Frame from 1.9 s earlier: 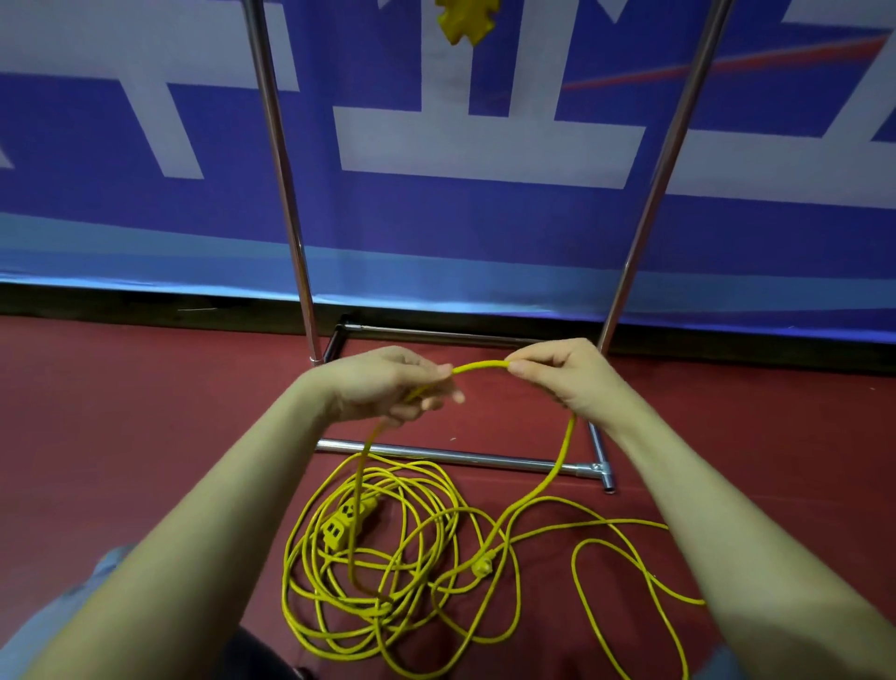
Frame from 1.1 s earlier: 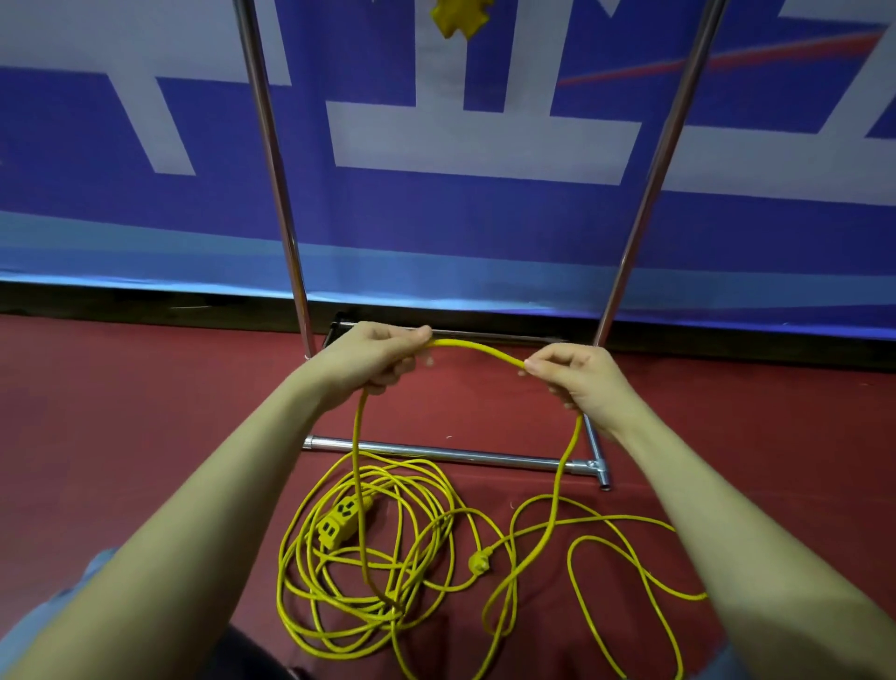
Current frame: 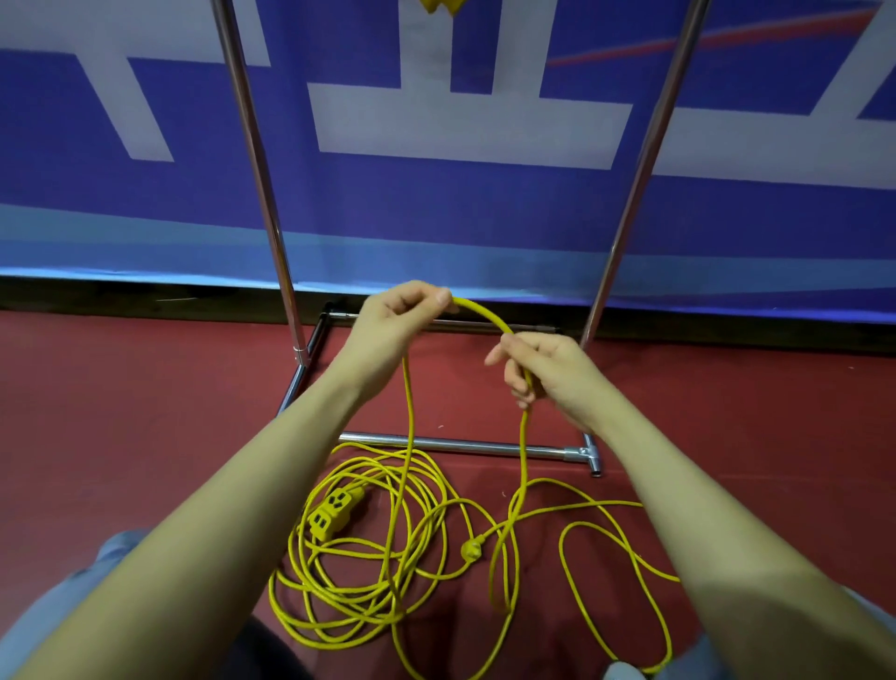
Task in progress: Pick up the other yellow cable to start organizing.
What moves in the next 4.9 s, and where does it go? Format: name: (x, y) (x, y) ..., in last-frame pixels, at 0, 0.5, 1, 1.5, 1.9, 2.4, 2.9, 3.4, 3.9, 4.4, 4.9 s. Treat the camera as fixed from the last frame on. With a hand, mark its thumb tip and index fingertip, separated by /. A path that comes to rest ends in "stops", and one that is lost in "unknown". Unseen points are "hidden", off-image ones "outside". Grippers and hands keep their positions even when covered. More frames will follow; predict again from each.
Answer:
left hand: (445, 294)/(455, 309) (467, 322)/(468, 338) (421, 314)/(421, 348) (466, 332)/(470, 357) (413, 312)/(418, 336) (436, 337)/(427, 354) (436, 356)/(433, 389) (397, 296)/(399, 323) (428, 342)/(432, 363) (399, 384)/(389, 415) (416, 361)/(419, 387)
right hand: (497, 337)/(488, 362) (493, 337)/(497, 352) (520, 357)/(518, 381) (495, 349)/(484, 369) (513, 358)/(499, 374) (486, 375)/(480, 399) (514, 336)/(509, 361) (508, 379)/(511, 402) (468, 355)/(458, 373) (459, 377)/(453, 396) (475, 394)/(472, 415)

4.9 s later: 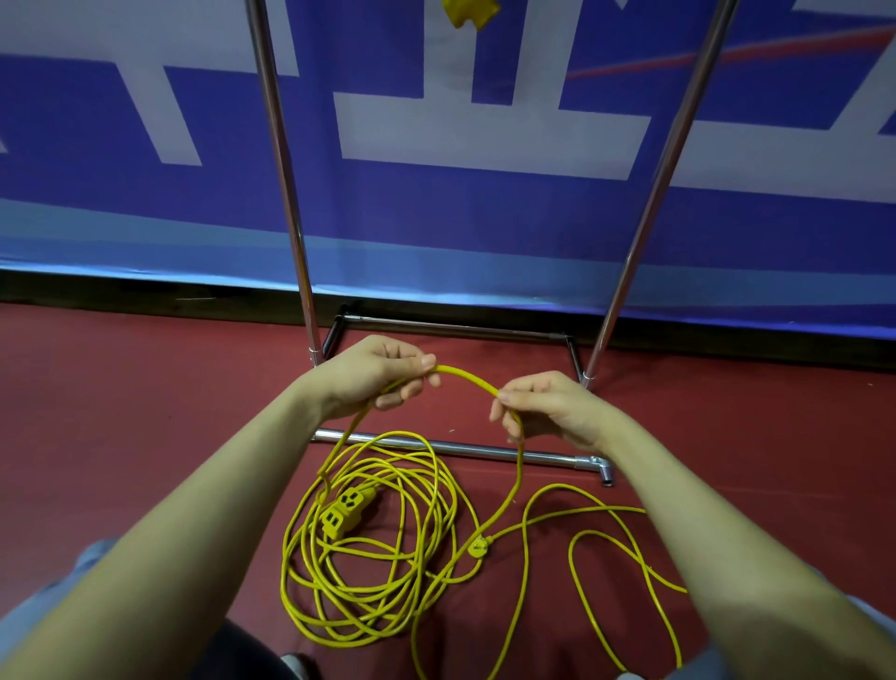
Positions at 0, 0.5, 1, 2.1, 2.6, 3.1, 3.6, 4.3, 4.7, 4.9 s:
left hand: (436, 363)/(437, 388) (446, 391)/(445, 417) (444, 383)/(446, 404) (421, 411)/(414, 437) (430, 354)/(431, 376) (463, 359)/(461, 388) (429, 348)/(442, 380) (408, 317)/(424, 339) (432, 326)/(447, 346) (427, 332)/(437, 340)
right hand: (492, 397)/(489, 417) (500, 398)/(490, 411) (495, 404)/(499, 423) (505, 388)/(508, 410) (500, 393)/(496, 420) (499, 373)/(492, 403) (518, 381)/(510, 402) (512, 383)/(502, 402) (526, 348)/(512, 363) (517, 355)/(508, 375)

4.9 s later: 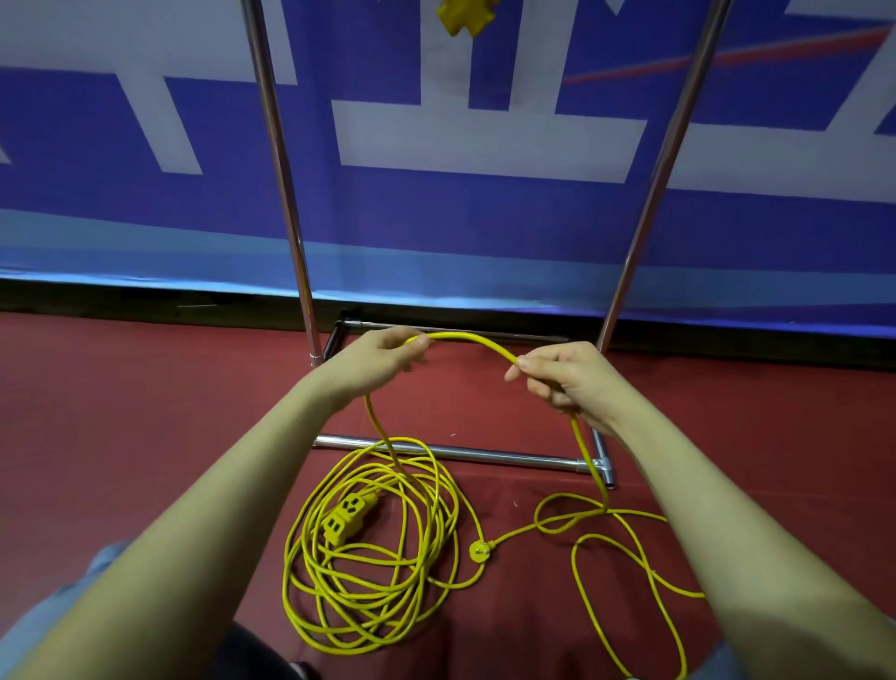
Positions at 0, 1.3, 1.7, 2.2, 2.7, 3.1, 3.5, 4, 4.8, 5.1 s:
left hand: (426, 336)/(436, 345) (432, 373)/(442, 399) (457, 381)/(456, 402) (415, 353)/(417, 375) (405, 298)/(420, 319) (415, 318)/(417, 351) (425, 350)/(422, 374) (408, 334)/(370, 360) (413, 345)/(416, 367) (380, 338)/(379, 358)
right hand: (516, 359)/(508, 379) (519, 372)/(525, 382) (482, 387)/(491, 395) (510, 389)/(507, 411) (508, 373)/(500, 405) (505, 366)/(501, 386) (489, 389)/(485, 410) (505, 348)/(503, 364) (467, 371)/(464, 388) (497, 407)/(497, 423)

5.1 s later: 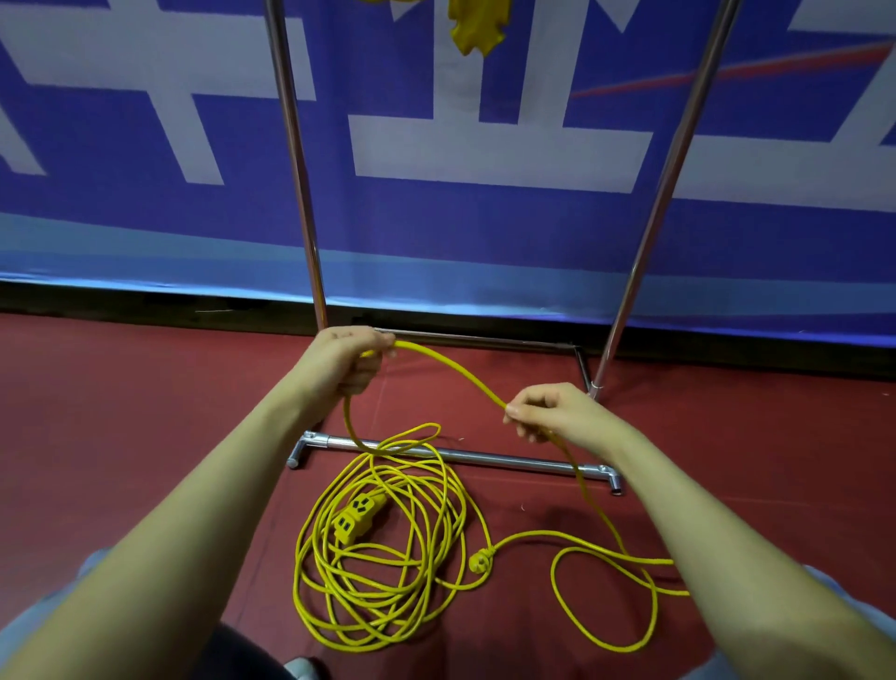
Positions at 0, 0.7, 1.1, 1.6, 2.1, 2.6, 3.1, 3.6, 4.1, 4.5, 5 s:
left hand: (393, 339)/(392, 358) (418, 318)/(417, 341) (466, 366)/(466, 385) (432, 368)/(439, 380) (441, 335)/(449, 334) (448, 398)/(451, 411) (440, 291)/(450, 308) (444, 324)/(447, 349) (431, 293)/(440, 316) (449, 325)/(449, 341) (421, 289)/(430, 304)
right hand: (504, 407)/(505, 423) (512, 381)/(507, 400) (498, 375)/(491, 392) (526, 386)/(520, 403) (512, 381)/(510, 388) (548, 326)/(536, 338) (516, 356)/(513, 376) (535, 351)/(528, 368) (518, 362)/(510, 371) (516, 355)/(509, 360) (519, 369)/(517, 375)

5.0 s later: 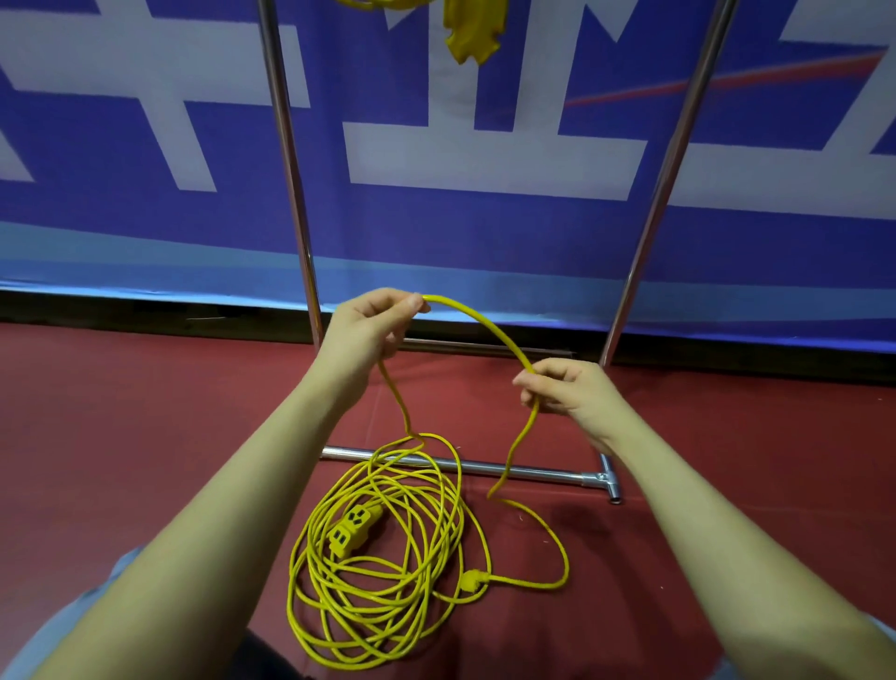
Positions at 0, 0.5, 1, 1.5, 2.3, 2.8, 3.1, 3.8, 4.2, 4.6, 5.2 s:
left hand: (418, 299)/(428, 315) (436, 337)/(434, 338) (445, 317)/(446, 334) (473, 354)/(476, 365) (467, 376)/(464, 388) (443, 354)/(443, 402) (479, 377)/(494, 367) (467, 330)/(472, 344) (440, 352)/(442, 370) (436, 331)/(445, 343) (410, 276)/(438, 287)
right hand: (517, 379)/(516, 386) (511, 348)/(507, 364) (504, 369)/(503, 374) (494, 365)/(491, 378) (487, 378)/(488, 382) (542, 348)/(532, 351) (522, 320)/(526, 330) (510, 330)/(501, 342) (543, 308)/(528, 322) (512, 325)/(499, 345) (482, 393)/(491, 417)

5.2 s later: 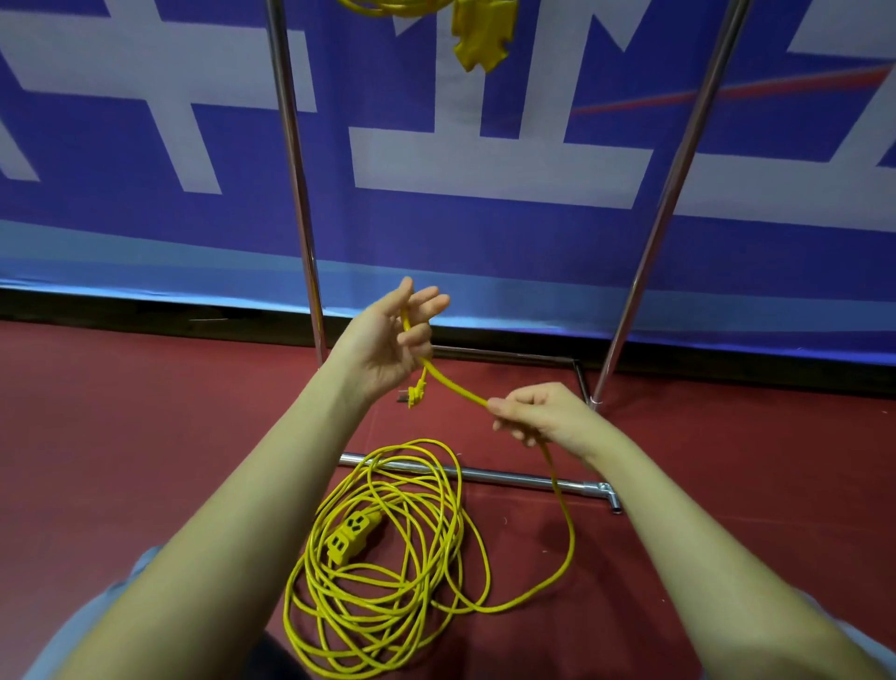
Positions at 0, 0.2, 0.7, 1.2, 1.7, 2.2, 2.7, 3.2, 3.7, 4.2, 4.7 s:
left hand: (415, 283)/(442, 295) (435, 304)/(471, 327) (430, 310)/(453, 309) (446, 310)/(440, 341) (477, 355)/(478, 371) (438, 313)/(443, 316) (439, 305)/(440, 348) (497, 382)/(522, 385) (477, 336)/(490, 326) (469, 315)/(485, 303) (406, 304)/(442, 309)
right hand: (485, 403)/(493, 427) (494, 426)/(499, 436) (508, 415)/(509, 418) (524, 386)/(519, 400) (499, 374)/(498, 373) (502, 395)/(500, 413) (530, 346)/(507, 350) (554, 307)/(545, 292) (516, 349)/(504, 351) (442, 391)/(435, 387) (469, 386)/(463, 398)

